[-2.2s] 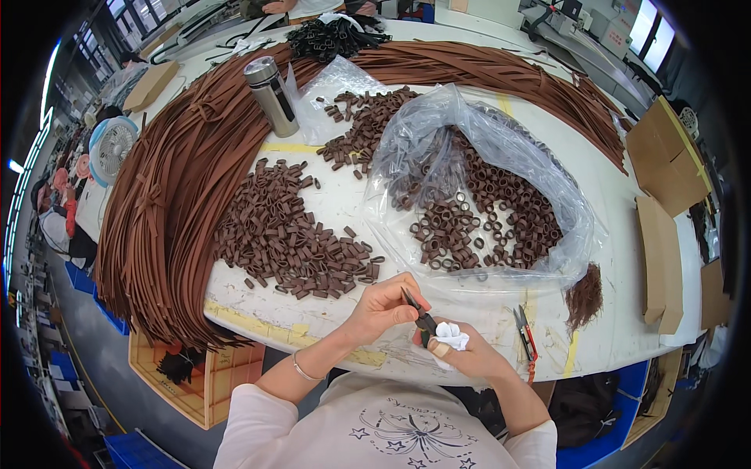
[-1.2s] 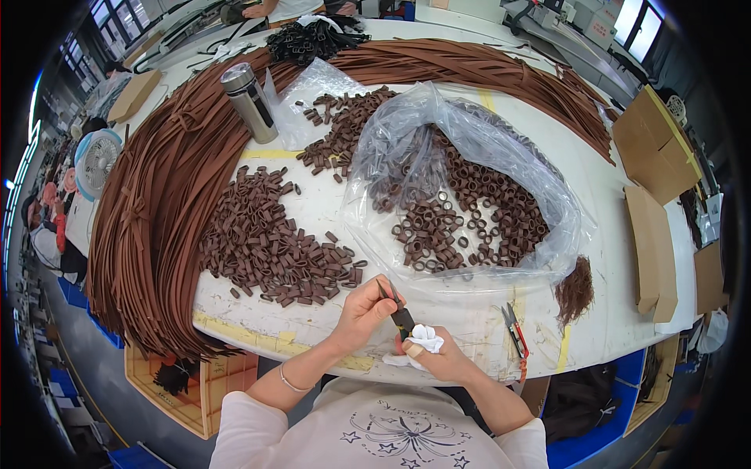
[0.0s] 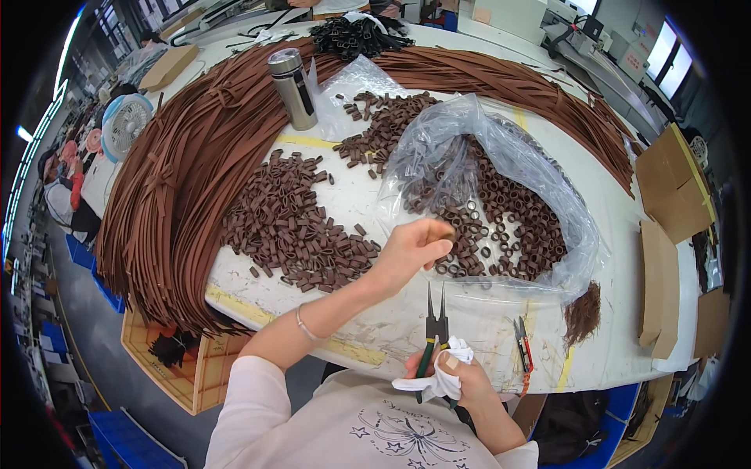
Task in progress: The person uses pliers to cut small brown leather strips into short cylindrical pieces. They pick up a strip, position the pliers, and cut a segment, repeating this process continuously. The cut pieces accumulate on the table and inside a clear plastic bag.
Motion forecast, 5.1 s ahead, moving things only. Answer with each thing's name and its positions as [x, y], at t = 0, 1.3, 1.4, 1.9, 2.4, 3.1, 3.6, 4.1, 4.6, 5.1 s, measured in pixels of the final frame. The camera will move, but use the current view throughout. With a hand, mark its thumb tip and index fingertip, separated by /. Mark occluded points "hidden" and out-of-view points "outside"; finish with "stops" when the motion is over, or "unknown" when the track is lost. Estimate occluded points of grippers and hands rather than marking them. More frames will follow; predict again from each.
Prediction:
green-handled pliers: [437, 329] [414, 341] [415, 347] [417, 320] [414, 317] [422, 312] [436, 334] [417, 333] [420, 340] [421, 315]
white cloth: [448, 369] [439, 375] [440, 381] [440, 339] [434, 337] [443, 340] [454, 360] [442, 358] [446, 372] [441, 336]
small brown leather loop: hidden [407, 291] [409, 298] [412, 307] [410, 305] [419, 291] hidden hidden hidden hidden
small brown leather loop: hidden hidden hidden hidden hidden hidden hidden [410, 276] [413, 306] [419, 302]
left hand: [449, 242]/[452, 236] [401, 288]/[416, 291] [400, 294]/[419, 299] [409, 303]/[414, 307] [407, 294]/[408, 300] [419, 287]/[423, 283] [367, 239]/[366, 233] [403, 280]/[409, 273] [403, 313]/[419, 309] [415, 297]/[422, 297]
right hand: [442, 355]/[420, 354] [432, 362]/[399, 362] [438, 363]/[399, 367] [419, 346]/[413, 343] [412, 340]/[411, 341] [421, 336]/[411, 340] [434, 366]/[426, 361] [423, 360]/[407, 353] [432, 365]/[406, 357] [421, 339]/[418, 335]

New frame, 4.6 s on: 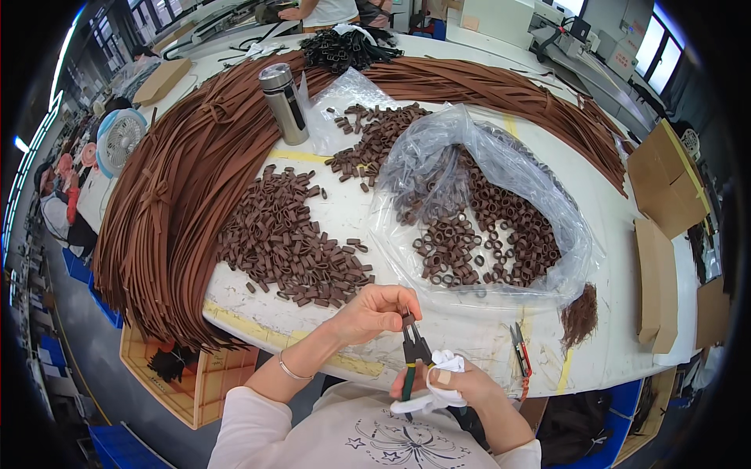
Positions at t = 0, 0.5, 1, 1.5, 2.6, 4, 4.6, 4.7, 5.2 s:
green-handled pliers: [417, 351] [418, 326] [420, 318] [418, 322] [424, 348] [416, 340] [428, 346] [429, 346] [431, 339]
white cloth: [444, 381] [438, 346] [436, 339] [433, 342] [441, 372] [433, 361] [444, 365] [446, 364] [445, 358]
small brown leather loop: [408, 318] [415, 313] [414, 303] [413, 307] hidden hidden hidden hidden hidden
small brown leather loop: hidden hidden hidden hidden hidden [409, 328] [424, 334] [427, 335] [429, 324]
left hand: [399, 325]/[415, 320] [410, 309]/[418, 308] [412, 305]/[414, 301] [410, 311]/[414, 306] [322, 190]/[321, 186] [404, 322]/[412, 321] [422, 331]/[427, 331] [424, 332]/[429, 332] [430, 327]/[434, 325]
right hand: [430, 374]/[404, 367] [418, 349]/[415, 345] [417, 343]/[416, 339] [412, 345]/[414, 345] [422, 381]/[420, 375] [413, 367]/[412, 362] [420, 366]/[418, 360] [422, 363]/[418, 360] [425, 359]/[420, 355]

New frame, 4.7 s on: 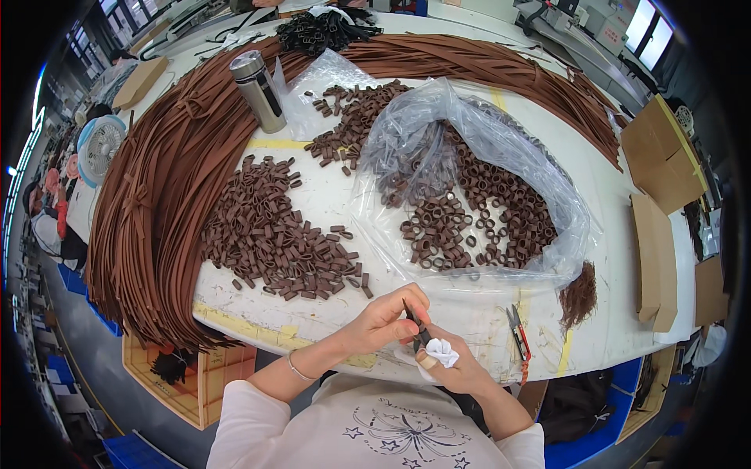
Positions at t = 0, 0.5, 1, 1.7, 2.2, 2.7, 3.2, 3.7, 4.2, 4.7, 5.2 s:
green-handled pliers: [422, 335] [424, 327] [430, 324] [419, 336] [404, 339] [413, 329] [408, 336] [405, 337] [404, 336] [408, 322] [407, 318]
white cloth: [441, 354] [440, 347] [445, 345] [438, 357] [428, 361] [439, 347] [431, 360] [431, 362] [432, 361] [426, 343] [429, 342]
small brown leather loop: [419, 325] [420, 314] [429, 309] hidden hidden hidden hidden hidden hidden hidden hidden
small brown leather loop: hidden hidden hidden hidden hidden [378, 253] [383, 275] [388, 288] [395, 298] [403, 309] [401, 304]
left hand: [414, 324]/[421, 323] [421, 317]/[426, 314] [428, 313]/[434, 307] [328, 221]/[336, 218] [328, 225]/[337, 217] [372, 253]/[387, 243] [371, 270]/[392, 273] [371, 276]/[396, 289] [380, 295]/[404, 297] [395, 309]/[410, 308] [397, 303]/[406, 304]
right hand: [416, 354]/[412, 350] [419, 349]/[414, 344] [422, 347]/[414, 348] [418, 363]/[410, 360] [408, 370]/[405, 359] [413, 357]/[404, 357] [412, 358]/[396, 362] [416, 355]/[393, 355] [417, 356]/[393, 353] [407, 350]/[405, 345] [410, 351]/[408, 347]

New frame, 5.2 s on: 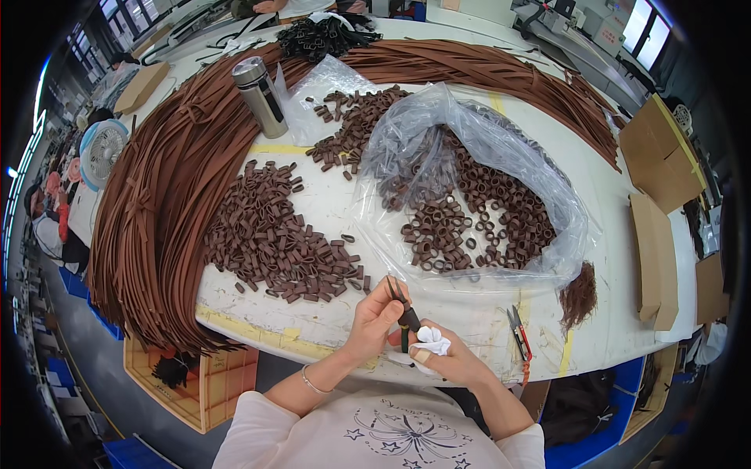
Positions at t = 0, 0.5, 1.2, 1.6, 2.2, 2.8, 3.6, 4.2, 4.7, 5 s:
green-handled pliers: [408, 319] [409, 320] [404, 331] [402, 330] [405, 328] [415, 323] [424, 318] [417, 326] [408, 339] [405, 350]
white cloth: [431, 342] [429, 341] [420, 356] [419, 356] [422, 355] [433, 346] [441, 348] [439, 350] [434, 370] [433, 379]
small brown leather loop: [402, 305] [403, 308] [398, 321] [395, 319] [399, 318] [410, 310] [422, 230] hidden hidden hidden
small brown leather loop: hidden hidden hidden hidden hidden [346, 239] [346, 239] [359, 228] [390, 289] [386, 299]
left hand: [398, 303]/[407, 305] [401, 307]/[401, 304] outside outside outside [399, 311]/[408, 296] [421, 244]/[424, 227] [355, 236]/[352, 234] [382, 296]/[405, 284] [376, 306]/[401, 298]
right hand: [411, 352]/[410, 348] [408, 346]/[406, 347] [403, 358]/[402, 348] [400, 357]/[402, 350] [401, 354]/[404, 352] [410, 349]/[406, 346] [425, 343]/[413, 349] [418, 355]/[407, 350] [417, 362]/[395, 366] [423, 369]/[392, 377]

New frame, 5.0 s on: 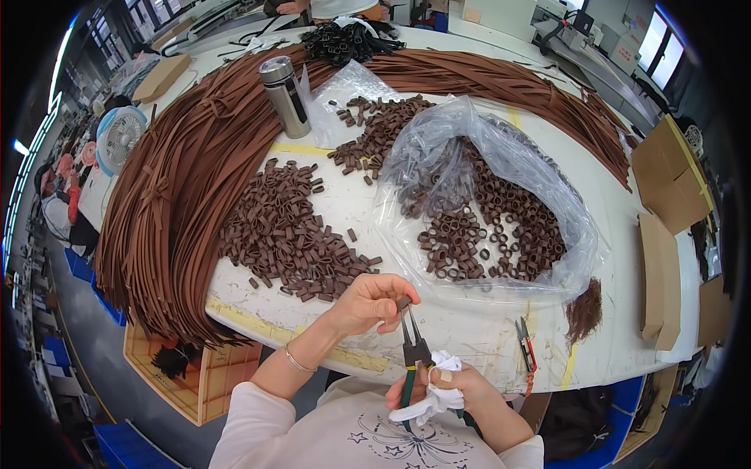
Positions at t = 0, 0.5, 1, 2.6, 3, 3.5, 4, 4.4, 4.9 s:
green-handled pliers: [417, 353] [421, 350] [419, 331] [439, 339] [418, 330] [415, 335] [421, 340] [424, 337] [419, 323]
white cloth: [442, 382] [449, 375] [439, 348] [457, 364] [437, 355] [438, 362] [452, 369] [451, 360] [435, 345]
small brown leather loop: [404, 301] [412, 321] [416, 318] hidden hidden hidden hidden hidden hidden
small brown leather loop: [352, 234] [352, 234] [352, 234] hidden [379, 241] [406, 289] [398, 299] [418, 323] [416, 310]
left hand: [393, 308]/[416, 302] [406, 333]/[419, 316] [412, 321]/[417, 316] [350, 235]/[344, 229] [372, 241]/[381, 240] [397, 287]/[413, 284] [388, 299]/[407, 293] [410, 328]/[422, 323] [406, 315]/[418, 308]
right hand: [434, 372]/[402, 380] [433, 369]/[412, 373] [421, 357]/[417, 354] [437, 368]/[430, 369] [418, 360]/[409, 349] [419, 361]/[404, 358] [439, 372]/[421, 367] [432, 363]/[418, 362] [413, 348]/[413, 347]

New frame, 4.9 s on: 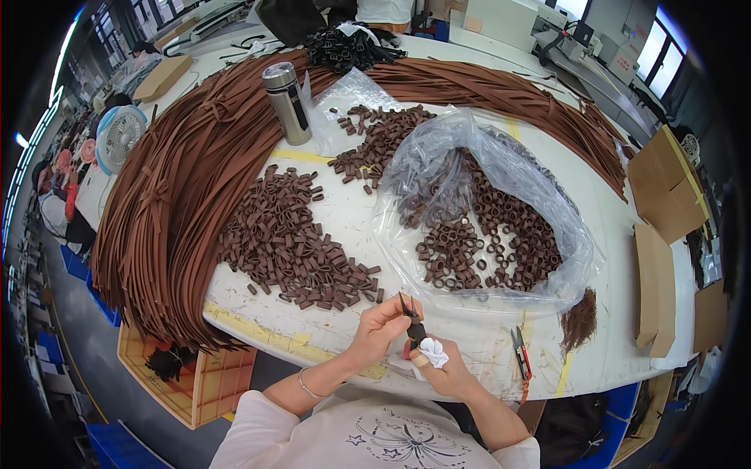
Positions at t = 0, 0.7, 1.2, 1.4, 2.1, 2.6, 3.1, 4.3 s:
green-handled pliers: [417, 332] [411, 329] [409, 328] [410, 324] [428, 343] [422, 347] [416, 344] [418, 328]
white cloth: [432, 353] [429, 352] [431, 349] [427, 348] [447, 372] [441, 373] [441, 378] [434, 351]
small brown leather loop: hidden hidden hidden hidden hidden [380, 263] [403, 293] [412, 314]
left hand: [404, 323]/[416, 317] [399, 314]/[409, 312] [395, 316]/[409, 315] [399, 312]/[409, 308] [441, 257]/[443, 240] [374, 264]/[374, 258] [398, 298]/[412, 284] [411, 320]/[415, 313]
right hand: [410, 356]/[410, 355] [408, 355]/[404, 358] [409, 355]/[401, 354] [405, 352]/[403, 353] [428, 375]/[417, 367] [425, 377]/[417, 361] [425, 371]/[402, 368] [414, 356]/[413, 347]

